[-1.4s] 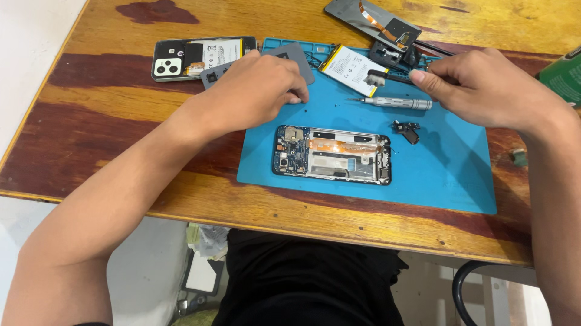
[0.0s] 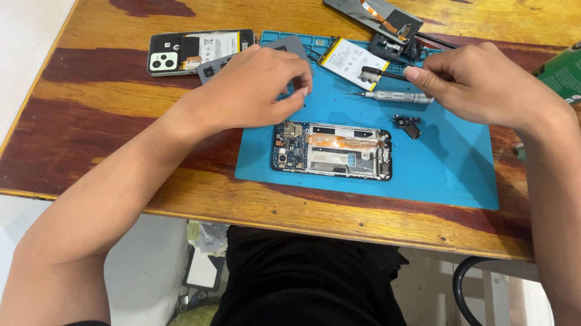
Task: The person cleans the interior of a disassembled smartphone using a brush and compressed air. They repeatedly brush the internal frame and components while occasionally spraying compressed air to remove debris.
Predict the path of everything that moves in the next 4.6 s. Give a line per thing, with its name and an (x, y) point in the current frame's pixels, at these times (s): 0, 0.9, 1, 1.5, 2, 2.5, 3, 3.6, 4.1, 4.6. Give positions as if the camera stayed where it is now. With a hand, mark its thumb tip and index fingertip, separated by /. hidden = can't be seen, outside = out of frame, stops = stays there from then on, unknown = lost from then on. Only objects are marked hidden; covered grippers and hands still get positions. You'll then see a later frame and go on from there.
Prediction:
small black cleaning brush: (399, 77) (400, 76) (401, 76) (400, 106) (388, 128) (403, 129) (394, 109) (379, 161) (386, 154) (382, 154)
left hand: (298, 93)/(299, 91) (301, 95)/(303, 92) (305, 94)/(304, 88) (343, 184)/(356, 145) (341, 186)/(352, 147) (339, 183)/(358, 141) (338, 182)/(353, 128) (323, 172)/(323, 144) (324, 175)/(322, 147) (330, 178)/(312, 138)
right hand: (411, 75)/(429, 86) (413, 74)/(432, 87) (416, 75)/(436, 88) (415, 109)/(447, 112) (392, 132)/(442, 130) (417, 132)/(467, 130) (404, 130)/(421, 125) (392, 178)/(365, 154) (396, 174)/(372, 148) (381, 178)/(365, 139)

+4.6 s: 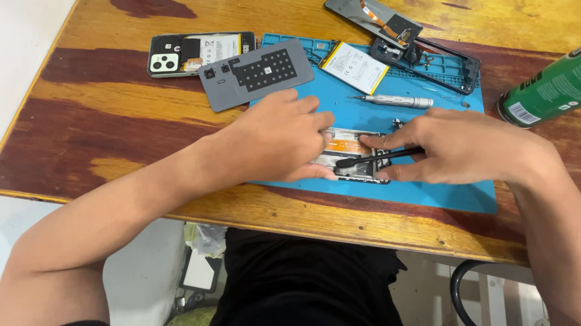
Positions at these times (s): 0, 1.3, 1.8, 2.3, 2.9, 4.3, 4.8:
small black cleaning brush: (378, 158) (384, 143) (369, 138) (384, 129) (345, 171) (364, 119) (385, 115)
left hand: (328, 182)/(310, 142) (310, 172)/(315, 144) (313, 178)/(314, 146) (314, 184)/(312, 168) (312, 177)/(313, 169) (318, 136)/(328, 116) (338, 165)/(353, 150)
right hand: (377, 181)/(362, 143) (391, 149)/(396, 143) (372, 147)/(383, 144) (381, 149)/(402, 147) (357, 187)/(362, 174) (372, 138)/(374, 131) (365, 133)/(374, 122)

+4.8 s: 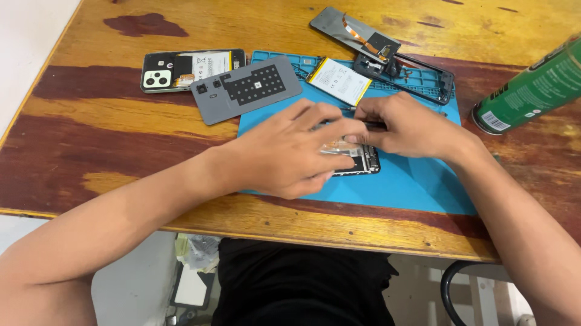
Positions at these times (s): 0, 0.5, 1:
small black cleaning brush: (370, 124) (395, 128) (385, 153)
left hand: (327, 172)/(341, 158) (318, 166)/(355, 150) (315, 163)/(353, 150)
right hand: (352, 141)/(361, 131) (404, 127)/(418, 130) (384, 156)/(418, 160)

